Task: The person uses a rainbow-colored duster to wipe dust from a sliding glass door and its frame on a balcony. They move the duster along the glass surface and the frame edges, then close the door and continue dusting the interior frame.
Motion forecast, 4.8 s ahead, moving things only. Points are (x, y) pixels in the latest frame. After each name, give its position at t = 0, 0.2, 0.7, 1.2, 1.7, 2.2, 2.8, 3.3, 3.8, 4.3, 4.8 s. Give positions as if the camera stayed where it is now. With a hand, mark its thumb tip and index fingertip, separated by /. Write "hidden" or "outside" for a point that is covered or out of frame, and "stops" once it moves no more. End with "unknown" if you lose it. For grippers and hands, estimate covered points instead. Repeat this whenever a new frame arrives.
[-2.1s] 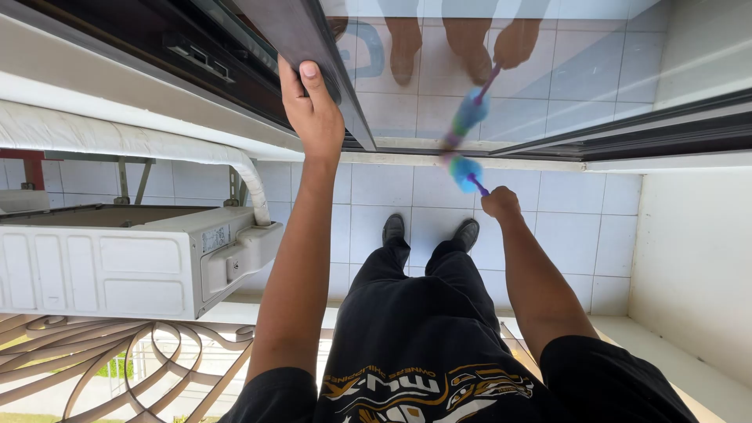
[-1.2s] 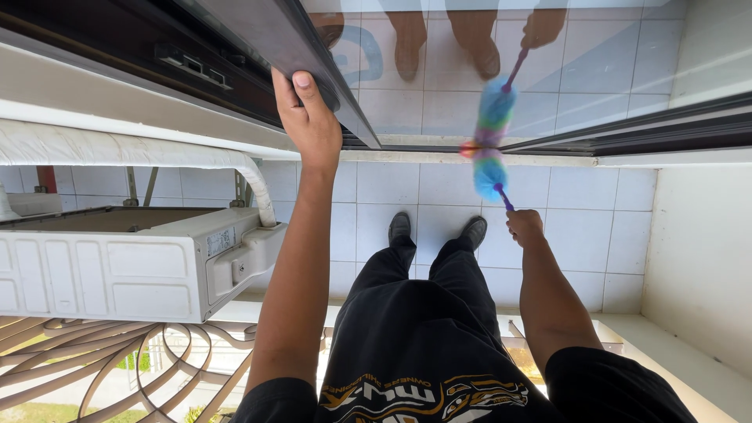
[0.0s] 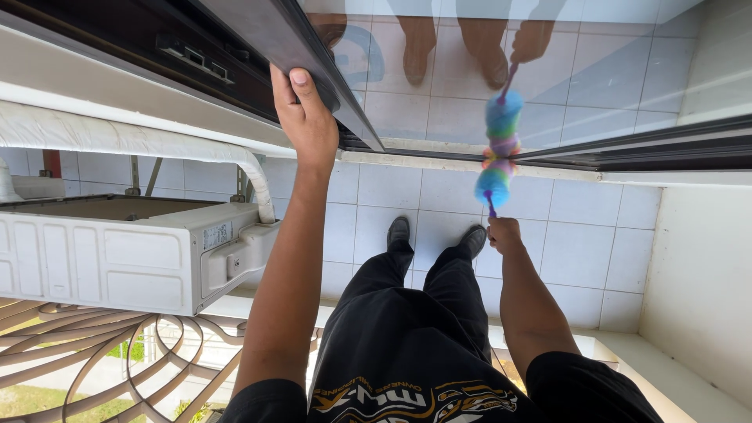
rainbow duster with purple handle: (493, 184) (466, 181) (385, 159) (371, 155) (387, 167) (368, 164) (388, 166) (466, 171) (526, 184) (401, 158) (554, 164)
dark-framed glass door with handle: (470, 73) (466, 76) (450, 84) (493, 73) (499, 23) (499, 23) (479, 35) (482, 48) (489, 46) (488, 63) (480, 58)
left hand: (298, 74)/(308, 50) (300, 74)/(309, 53) (299, 76)/(300, 46) (344, 106)/(294, 83) (374, 148)/(354, 135) (326, 150)/(326, 141) (320, 110)/(288, 76) (324, 111)/(291, 79) (322, 105)/(291, 76) (321, 111)/(290, 82) (324, 111)/(294, 81)
right hand: (495, 221)/(493, 229) (468, 211)/(469, 222) (424, 182)/(431, 186) (440, 161)/(448, 142) (461, 89)/(478, 76) (378, 147)/(382, 136) (415, 155)/(423, 138) (523, 154)/(536, 144) (611, 182)/(607, 187) (463, 162)/(466, 155) (574, 157)/(594, 157)

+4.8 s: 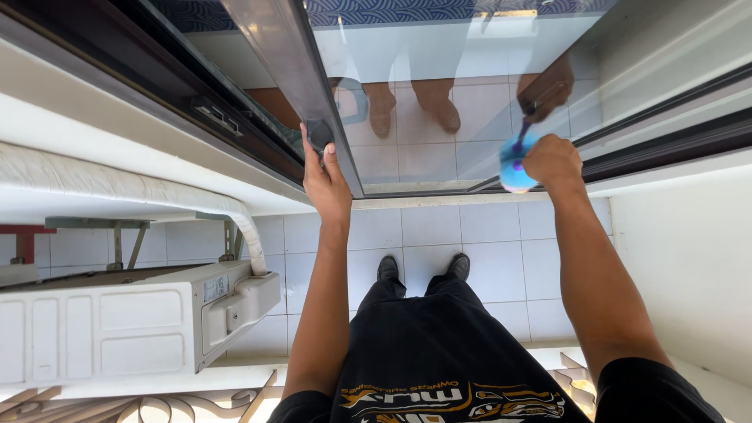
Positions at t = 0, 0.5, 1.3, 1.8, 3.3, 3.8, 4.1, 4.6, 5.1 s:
rainbow duster with purple handle: (515, 174) (535, 166) (541, 198) (636, 166) (553, 162) (443, 175) (443, 155) (475, 188) (440, 188)
dark-framed glass door with handle: (447, 88) (443, 93) (460, 72) (460, 72) (456, 23) (474, 42) (448, 44) (494, 60) (494, 60)
left hand: (329, 144)/(302, 124) (326, 146)/(297, 124) (515, 189)/(526, 170) (471, 156)/(465, 144) (326, 143)/(303, 139) (327, 141)/(306, 138) (331, 144)/(307, 138) (401, 168)/(420, 154) (433, 145)/(429, 126)
right hand: (529, 165)/(544, 163) (592, 144)/(590, 141) outside (699, 113)/(696, 113) (620, 146)/(627, 139) (492, 168)/(493, 164) (623, 125)/(625, 118) (683, 230)/(673, 229) (480, 259)/(483, 246)

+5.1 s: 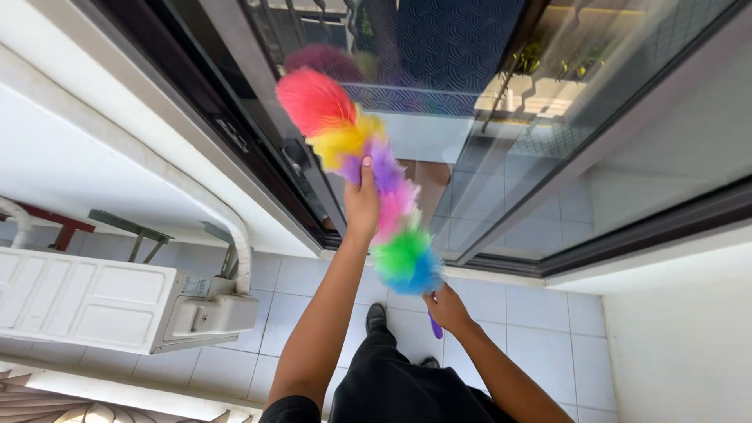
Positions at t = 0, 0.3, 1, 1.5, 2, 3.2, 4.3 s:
rainbow duster with purple handle: (397, 223) (386, 171) (399, 138) (481, 97) (525, 100) (455, 152) outside
dark-framed glass door with handle: (423, 118) (423, 118) (385, 98) (374, 104) (379, 90) (381, 76) (378, 70)
left hand: (363, 159)/(369, 151) (336, 93)/(342, 87) (254, 61)/(263, 53) (254, 62)/(261, 53) (251, 64)/(258, 56) (250, 68)/(256, 61) (248, 70)/(251, 59)
right hand: (424, 291)/(430, 282) (396, 244)/(395, 239) (371, 192)/(370, 177) (409, 144)/(412, 133) (475, 147)/(484, 135) (385, 179)/(395, 170) (442, 34)/(429, 54)

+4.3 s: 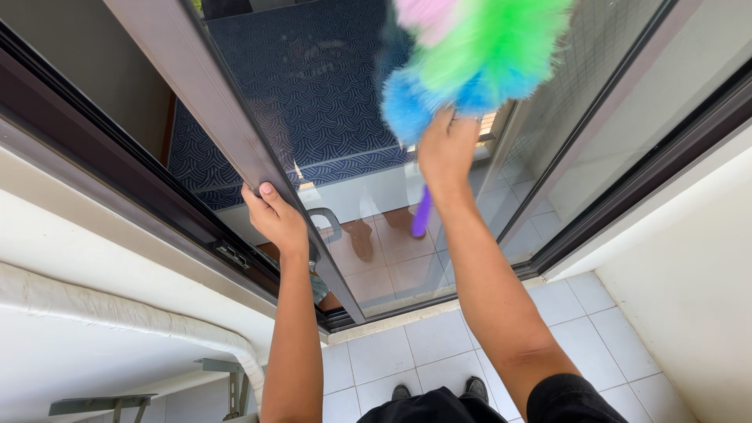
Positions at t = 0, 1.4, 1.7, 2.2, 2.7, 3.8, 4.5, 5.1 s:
rainbow duster with purple handle: (482, 53) (422, 257) (383, 279) (377, 280) (407, 269) (353, 288) (321, 288) (364, 282)
dark-framed glass door with handle: (370, 147) (387, 168) stops
left hand: (264, 185)/(256, 174) (248, 250)/(283, 227) (275, 285)/(293, 268) (292, 262)/(282, 253) (293, 274)/(289, 264) (295, 271)/(298, 260) (323, 299)/(321, 300) (362, 300)/(364, 295)
right hand: (442, 103)/(432, 121) (452, 279)/(451, 264) (451, 284)/(447, 279) (415, 299)/(412, 292) (431, 286)/(436, 283) (339, 306)/(335, 297) (368, 340)/(375, 332) (399, 341)/(408, 333)

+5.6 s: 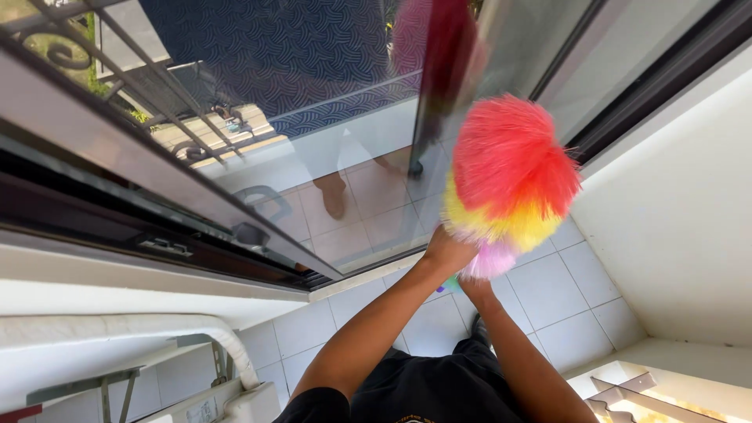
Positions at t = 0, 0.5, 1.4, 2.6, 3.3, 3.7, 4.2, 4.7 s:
rainbow duster with purple handle: (493, 241) (589, 158) (538, 161) (466, 102) outside outside outside (417, 167)
left hand: (487, 228)/(485, 209) (537, 123)/(538, 103) (489, 142)/(483, 130) (476, 90)/(477, 44) (486, 53)/(466, 44) (482, 57)/(466, 31) (446, 55)/(438, 27) (421, 128)/(403, 117)
right hand: (451, 254)/(456, 235) (554, 197)/(549, 198) (519, 194)/(516, 188) (472, 173)/(464, 166) (477, 91)/(461, 94) (472, 65)/(460, 75) (494, 59)/(476, 76) (474, 207)/(467, 196)

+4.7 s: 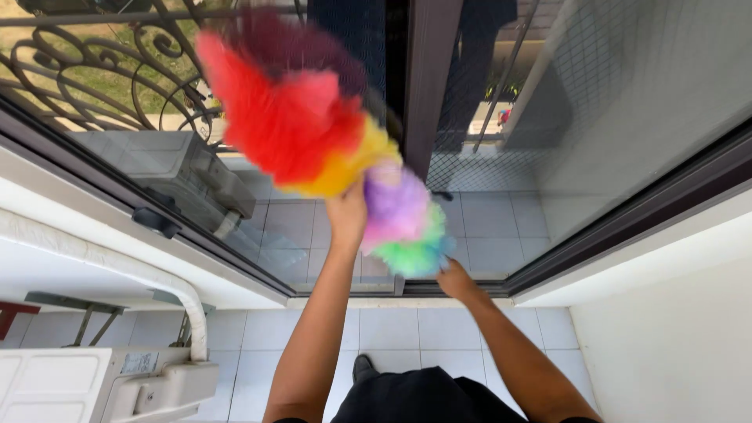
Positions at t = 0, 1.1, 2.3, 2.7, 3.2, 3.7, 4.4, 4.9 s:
rainbow duster with purple handle: (394, 211) (430, 265) (412, 260) (413, 266) (435, 254) (435, 233) (449, 230) (453, 207)
left hand: (362, 174)/(357, 161) (421, 275)/(425, 268) (406, 200)/(402, 183) (403, 191)/(403, 176) (402, 183)/(402, 181) (403, 187)/(399, 183) (412, 221)/(404, 212) (414, 223)/(408, 217)
right hand: (433, 265)/(432, 253) (471, 232)/(482, 214) (420, 256)/(418, 257) (425, 267)/(426, 269) (439, 264)/(439, 265) (434, 224)/(436, 226) (459, 202)/(456, 214) (461, 171)/(458, 180)

